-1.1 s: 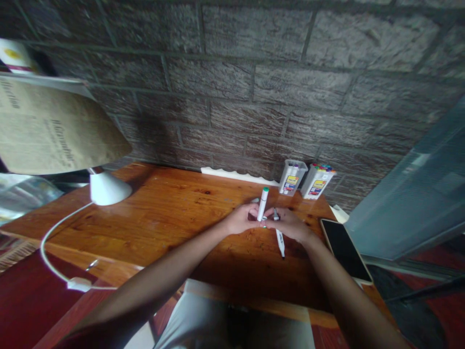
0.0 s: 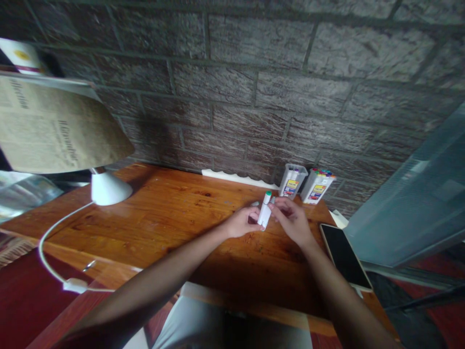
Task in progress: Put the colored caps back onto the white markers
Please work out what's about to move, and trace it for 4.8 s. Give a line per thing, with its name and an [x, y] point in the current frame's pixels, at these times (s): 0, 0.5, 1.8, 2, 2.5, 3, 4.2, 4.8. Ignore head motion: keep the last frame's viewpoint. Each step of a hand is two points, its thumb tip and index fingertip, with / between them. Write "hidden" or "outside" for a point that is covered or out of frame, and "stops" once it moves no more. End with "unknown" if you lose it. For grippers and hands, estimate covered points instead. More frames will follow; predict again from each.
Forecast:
white and green marker cap: hidden hidden [280, 196] [285, 192] [284, 194] [275, 197] [270, 198] [272, 199]
right hand: [272, 207]/[272, 203] [266, 217]/[266, 214] [285, 192]/[284, 187] [285, 193]/[288, 184] [283, 195]/[282, 191] [276, 200]/[278, 184] [261, 213]/[262, 209] [263, 212]/[261, 205]

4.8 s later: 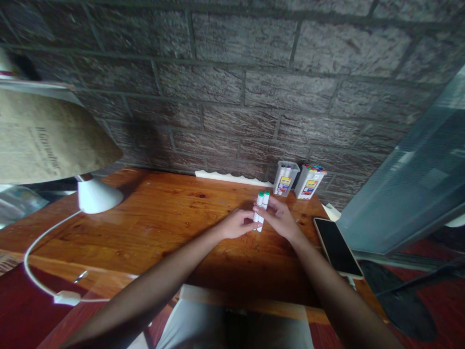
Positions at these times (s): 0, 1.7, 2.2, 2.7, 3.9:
white marker with green ends: [258, 209] [264, 217] [256, 210] [253, 203] [250, 201]
white dual-tip marker: [262, 212] [268, 220] [271, 216] stops
white and green marker cap: [259, 227] [263, 234] [262, 228] [269, 233] [267, 231]
white and green marker cap: [266, 198] [274, 204] [281, 204] [284, 201] [279, 202]
left hand: [262, 227]/[261, 229] [261, 238]/[265, 233] [261, 230]/[263, 226] [260, 223]/[258, 220] [258, 220]/[256, 217]
right hand: [257, 211]/[256, 204] [260, 201]/[260, 219] [266, 199]/[261, 199] [293, 187]/[273, 204] [263, 198]/[271, 212]

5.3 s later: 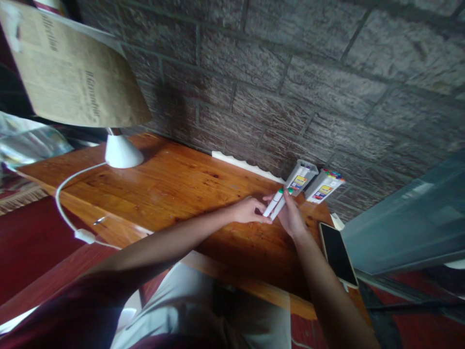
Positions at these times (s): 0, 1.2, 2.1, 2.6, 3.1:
white marker with green ends: [272, 205] [283, 210] [282, 214] [279, 213] [277, 212]
white dual-tip marker: [280, 206] [286, 215] [285, 219] [280, 222] [278, 220]
white and green marker cap: [272, 217] [277, 226] [277, 231] [274, 236] [270, 231]
white and green marker cap: [288, 193] [296, 202] [294, 205] [287, 207] [288, 205]
left hand: [271, 225]/[271, 222] [268, 207]/[268, 204] [266, 206]/[265, 206] stops
right hand: [284, 191]/[271, 201] [298, 187]/[288, 200] [298, 192]/[285, 216] [292, 193]/[281, 217] [290, 190]/[286, 214]

